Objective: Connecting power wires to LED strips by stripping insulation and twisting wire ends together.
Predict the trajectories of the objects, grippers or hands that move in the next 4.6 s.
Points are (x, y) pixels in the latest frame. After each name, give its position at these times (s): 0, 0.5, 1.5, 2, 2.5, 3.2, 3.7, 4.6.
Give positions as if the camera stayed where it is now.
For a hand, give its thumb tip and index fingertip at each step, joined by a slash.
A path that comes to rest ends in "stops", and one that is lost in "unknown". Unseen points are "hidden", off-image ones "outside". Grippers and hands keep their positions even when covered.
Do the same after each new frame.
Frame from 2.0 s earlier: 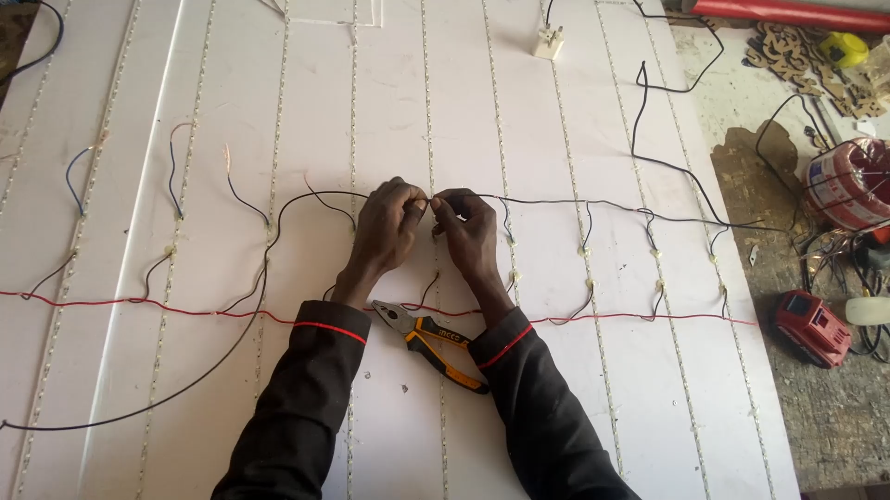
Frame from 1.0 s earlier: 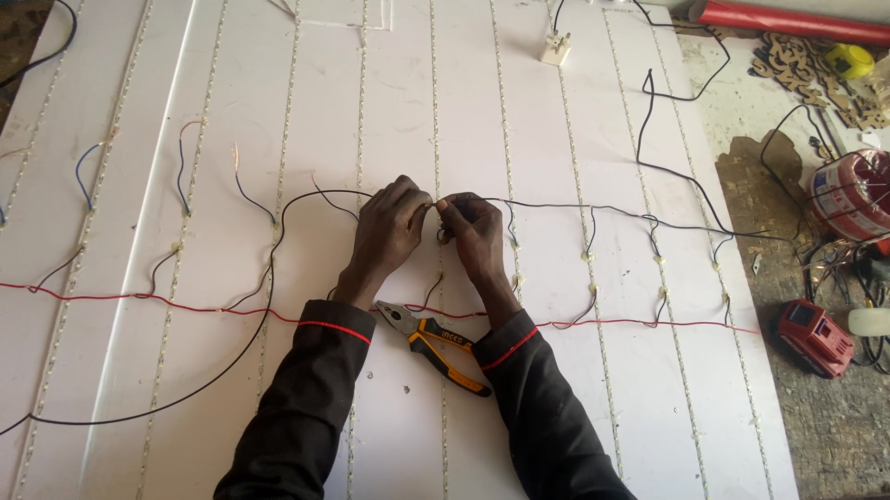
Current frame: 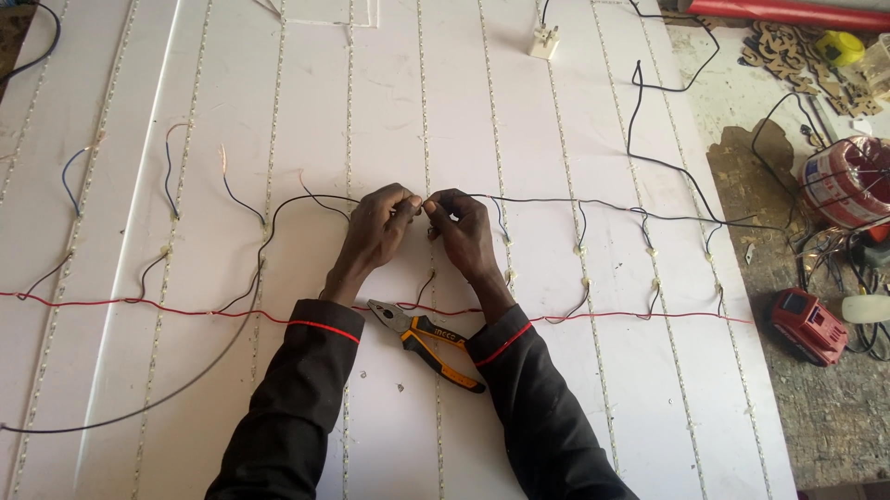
left hand: (419, 199)/(415, 215) (413, 209)/(410, 205) (413, 206)/(416, 211) (410, 198)/(416, 191) (421, 205)/(425, 209) (410, 206)/(408, 206) (417, 199)/(422, 201) (404, 194)/(417, 198)

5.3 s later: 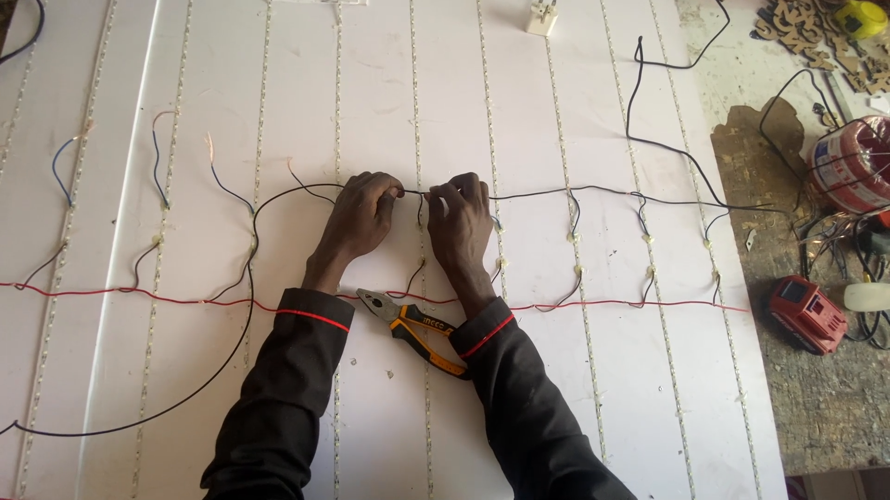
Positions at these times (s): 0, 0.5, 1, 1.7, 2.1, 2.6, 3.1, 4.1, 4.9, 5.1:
long black wire: (414, 192) (414, 191) (416, 187) (395, 178) (391, 142) stops
left hand: (392, 188)/(402, 195) (390, 194)/(403, 172) (390, 194)/(404, 195) (379, 191)/(378, 190) (332, 204)/(340, 168) (330, 345)/(319, 314) (317, 363)/(311, 341) (777, 384)/(764, 371) stops
right hand: (430, 195)/(432, 194) (441, 194)/(431, 196) (441, 193)/(432, 196) (427, 229)/(429, 202) (429, 229)/(427, 202) (451, 275)/(442, 258) (504, 453)/(508, 420) outside/(848, 476) outside outside

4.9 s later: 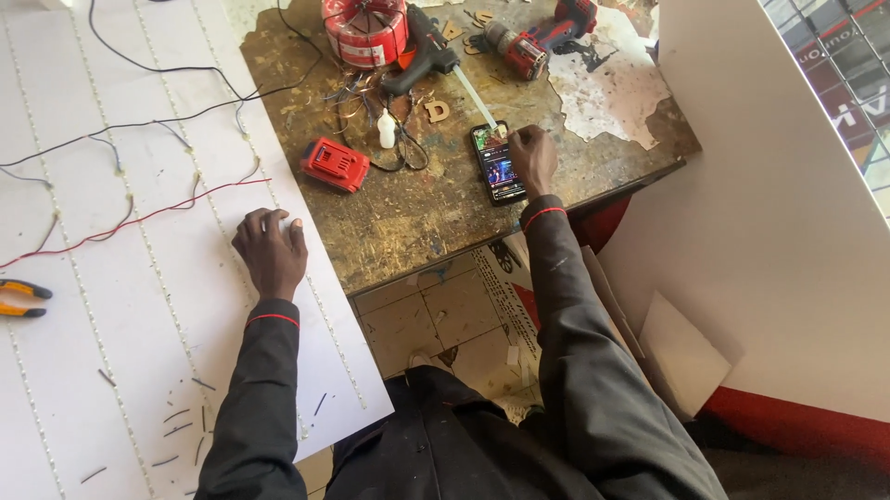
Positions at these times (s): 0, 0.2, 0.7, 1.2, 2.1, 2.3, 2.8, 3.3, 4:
orange and black pliers: (14, 296) (14, 296) (14, 296) (14, 296) (14, 296) outside outside outside outside
long black wire: (56, 147) (56, 147) (56, 147) (56, 147) (56, 147) (56, 147) (56, 147) (7, 172) (30, 189)
left hand: (294, 221)/(285, 216) (295, 221)/(286, 216) (297, 225)/(291, 218) (170, 320)/(168, 314) outside outside outside outside outside
right hand: (507, 131)/(510, 136) (510, 131)/(511, 135) (468, 172)/(467, 161) (253, 303)/(245, 302) (3, 332)/outside outside outside outside outside

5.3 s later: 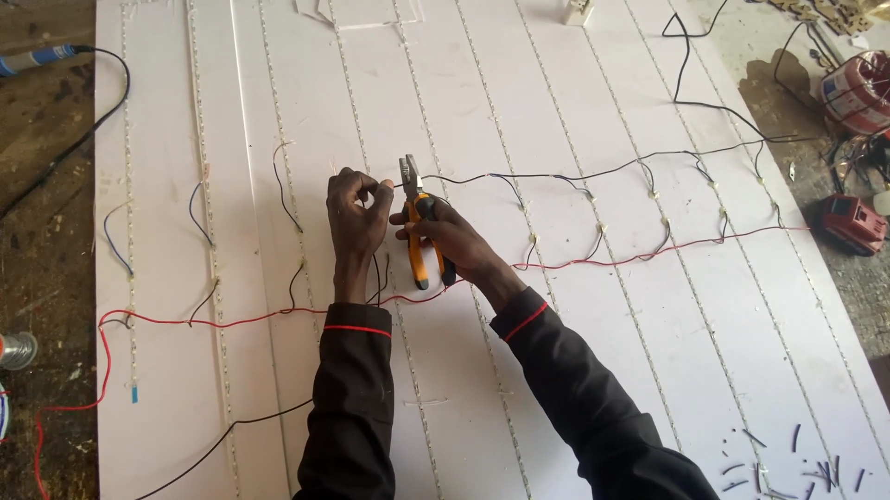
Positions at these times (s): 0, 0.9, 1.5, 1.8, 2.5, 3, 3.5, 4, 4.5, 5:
orange and black pliers: (420, 219) (431, 219) (437, 226) (445, 226) (457, 293) (451, 313) stops
long black wire: (398, 185) (420, 181) (420, 194) (427, 193) (414, 178) (409, 177) (439, 184) (435, 187) (432, 189) (444, 190)
short dark lead wire: (429, 195) (429, 195) (429, 195) (429, 195) (429, 195) (419, 208) (440, 200) (435, 197) (433, 198) (449, 199)
left hand: (387, 188)/(380, 199) (385, 162)/(394, 148) (382, 176)/(399, 172) (411, 176)/(405, 189) (409, 182)/(411, 183) (401, 181)/(408, 185) (433, 194)/(441, 192) (434, 187)/(437, 183) (431, 184)/(435, 190) (436, 189)/(431, 170)
right hand: (403, 228)/(399, 207) (412, 227)/(410, 213) (416, 233)/(426, 207) (427, 240)/(429, 206) (444, 315)/(430, 261) (432, 214)/(430, 210) (442, 192)/(438, 197) (433, 196)/(434, 202) (431, 200)/(430, 191) (444, 192)/(447, 194)

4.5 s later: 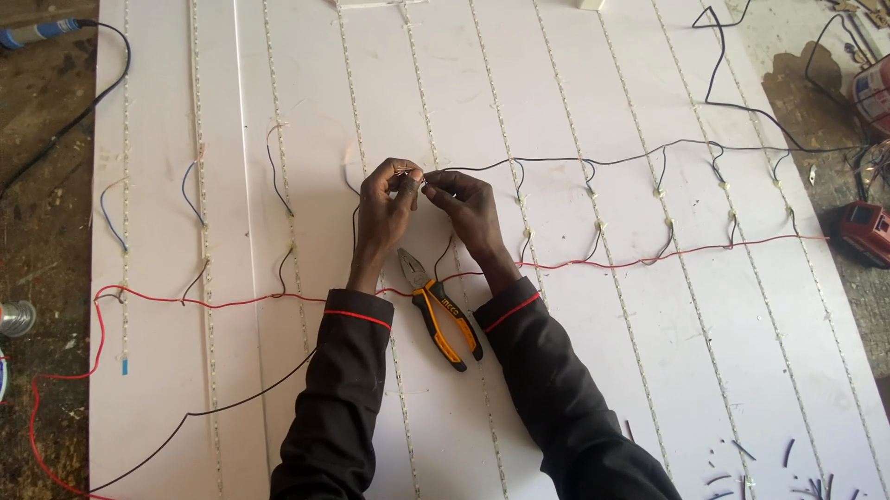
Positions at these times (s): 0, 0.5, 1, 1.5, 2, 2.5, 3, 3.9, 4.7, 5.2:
left hand: (418, 172)/(423, 178) (422, 178)/(417, 158) (429, 181)/(440, 172) (425, 194)/(429, 199) (424, 188)/(427, 194) (414, 167)/(414, 172) (424, 188)/(427, 188) (403, 181)/(415, 170) (417, 187)/(425, 187) (409, 195)/(418, 193)
right hand: (420, 188)/(420, 178) (432, 180)/(436, 182) (432, 178)/(435, 176) (430, 181)/(429, 178) (427, 183)/(424, 187) (415, 190)/(417, 191) (426, 177)/(427, 182) (438, 178)/(437, 165) (428, 186)/(431, 188) (425, 189)/(423, 192)

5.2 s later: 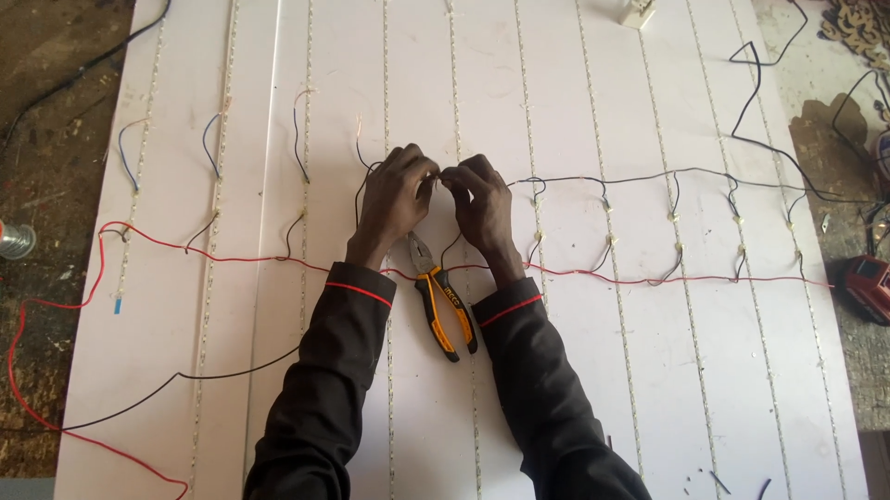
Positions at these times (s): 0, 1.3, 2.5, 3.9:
left hand: (427, 181)/(437, 180) (440, 186)/(445, 184) (438, 178)/(448, 176) (444, 166)/(437, 168)

